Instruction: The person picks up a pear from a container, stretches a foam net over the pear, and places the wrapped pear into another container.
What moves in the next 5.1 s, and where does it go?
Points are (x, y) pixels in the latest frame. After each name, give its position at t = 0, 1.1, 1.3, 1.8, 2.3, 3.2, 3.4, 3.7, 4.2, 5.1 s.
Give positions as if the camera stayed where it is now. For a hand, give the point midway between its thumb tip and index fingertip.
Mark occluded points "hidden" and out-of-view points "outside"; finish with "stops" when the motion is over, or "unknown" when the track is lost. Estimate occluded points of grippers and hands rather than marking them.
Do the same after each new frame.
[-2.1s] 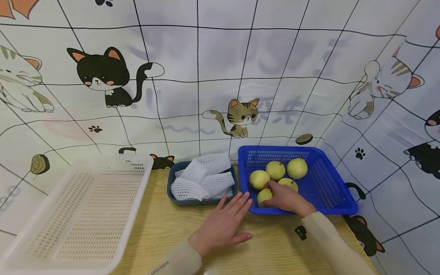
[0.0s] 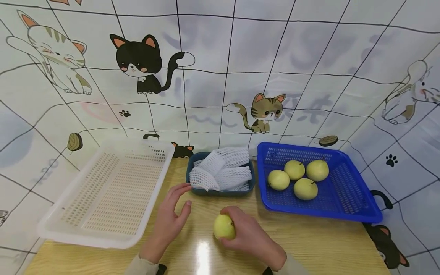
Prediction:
white foam net sleeve: (203, 180) (203, 180) (203, 180) (204, 179) (204, 175) (213, 196) (215, 198) (222, 202) (232, 217) (231, 222)
left hand: (193, 195) (204, 188) (211, 188) (204, 178) (200, 168) (206, 190) (208, 195) (208, 201) (217, 188) (220, 203)
right hand: (224, 227) (225, 226) (233, 217) (239, 210) (241, 202) (237, 189) (238, 188) (243, 184) (237, 190) (233, 194)

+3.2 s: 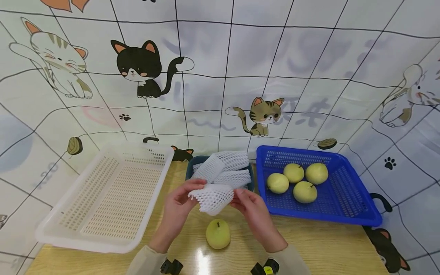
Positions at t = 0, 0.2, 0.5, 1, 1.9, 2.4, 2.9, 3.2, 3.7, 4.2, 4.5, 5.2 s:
white foam net sleeve: (212, 199) (214, 201) (221, 204) (232, 219) (230, 225) (220, 215) (219, 214) (221, 217) (218, 226) (217, 230) stops
left hand: (205, 192) (207, 197) (207, 204) (216, 191) (219, 206) (215, 198) (214, 199) (211, 202) (209, 215) (209, 220) (209, 220) (206, 225)
right hand: (236, 192) (237, 191) (242, 187) (236, 193) (232, 197) (230, 197) (232, 200) (231, 204) (228, 214) (228, 217) stops

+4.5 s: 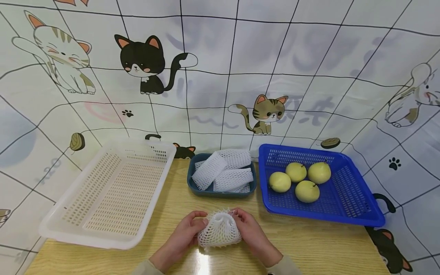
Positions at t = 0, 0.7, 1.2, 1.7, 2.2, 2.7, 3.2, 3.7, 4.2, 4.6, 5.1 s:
right hand: (231, 216) (229, 217) (230, 216) (229, 215) (229, 213) (230, 217) (230, 212) (239, 206) (229, 217) (228, 212) (241, 215)

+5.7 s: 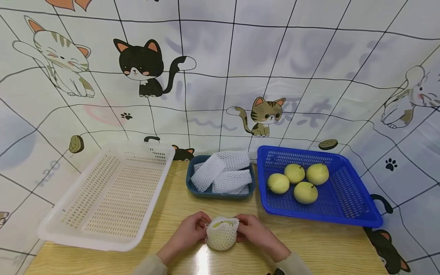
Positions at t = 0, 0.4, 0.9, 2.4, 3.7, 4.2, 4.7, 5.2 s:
yellow pear: (221, 235) (222, 235) (221, 234) (212, 207) (218, 205) (220, 208) (209, 206) (184, 191)
white foam net sleeve: (221, 234) (222, 235) (221, 235) (213, 207) (218, 205) (220, 208) (210, 206) (184, 192)
left hand: (212, 230) (211, 228) (221, 230) (213, 206) (217, 202) (217, 203) (213, 202) (189, 186)
right hand: (232, 225) (235, 227) (232, 230) (230, 215) (236, 200) stops

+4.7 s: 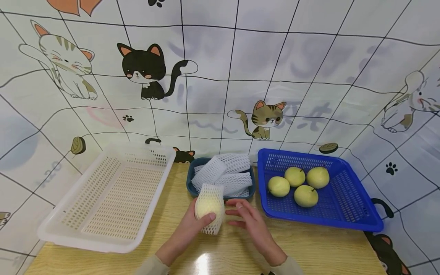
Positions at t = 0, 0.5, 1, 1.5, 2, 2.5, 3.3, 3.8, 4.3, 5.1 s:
yellow pear: (209, 209) (184, 193) (147, 160) (149, 169) (153, 175) hidden hidden (148, 180) stops
white foam net sleeve: (210, 209) (185, 193) (147, 159) (148, 169) (153, 173) (148, 179) stops
left hand: (213, 205) (189, 188) (152, 161) (150, 171) (153, 171) (153, 167) (171, 158) (207, 180) (250, 219) (271, 225)
right hand: (235, 203) (235, 205) (234, 206) (231, 208) (230, 208) (232, 209) (242, 208) (268, 211) (275, 214) (316, 193)

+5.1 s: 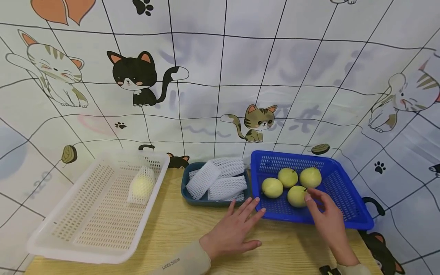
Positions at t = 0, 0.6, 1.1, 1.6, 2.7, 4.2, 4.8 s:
yellow pear: (298, 196) (298, 196) (296, 195) (295, 197) (283, 197) (211, 235) (211, 233)
right hand: (309, 193) (304, 191) (298, 194) (295, 193) (284, 195) (210, 235) (222, 225)

